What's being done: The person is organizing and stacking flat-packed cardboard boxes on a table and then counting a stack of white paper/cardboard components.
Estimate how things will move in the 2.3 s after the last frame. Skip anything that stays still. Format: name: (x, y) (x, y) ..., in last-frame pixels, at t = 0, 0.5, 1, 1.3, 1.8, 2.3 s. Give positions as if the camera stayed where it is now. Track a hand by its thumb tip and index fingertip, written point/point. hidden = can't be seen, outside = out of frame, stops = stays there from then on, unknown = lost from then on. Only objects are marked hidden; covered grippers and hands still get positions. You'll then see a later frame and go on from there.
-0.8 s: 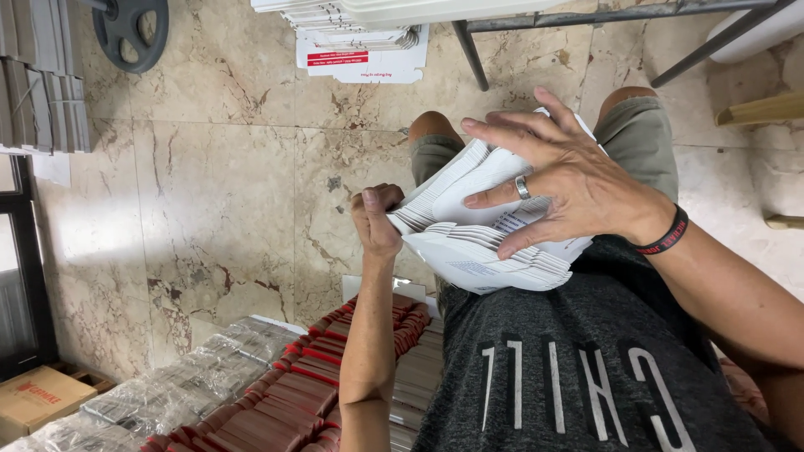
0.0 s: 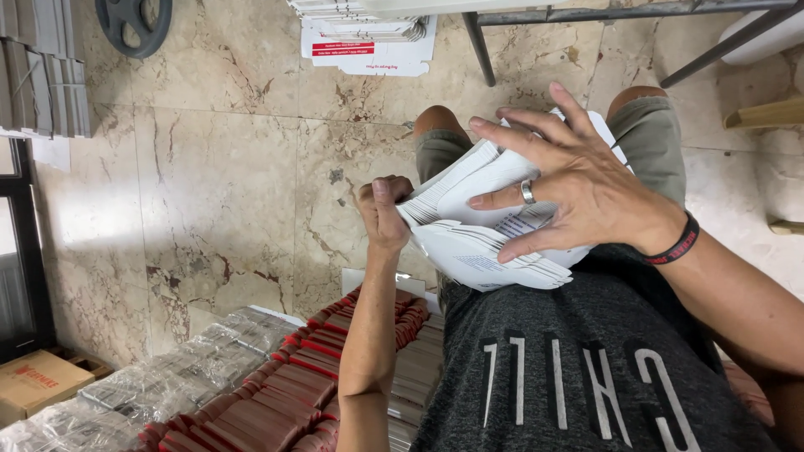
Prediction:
right hand: (499, 262)/(474, 209) (498, 227)/(475, 201) (498, 273)/(472, 207) (498, 255)/(474, 209) (477, 211)/(455, 217) (490, 264)/(468, 218)

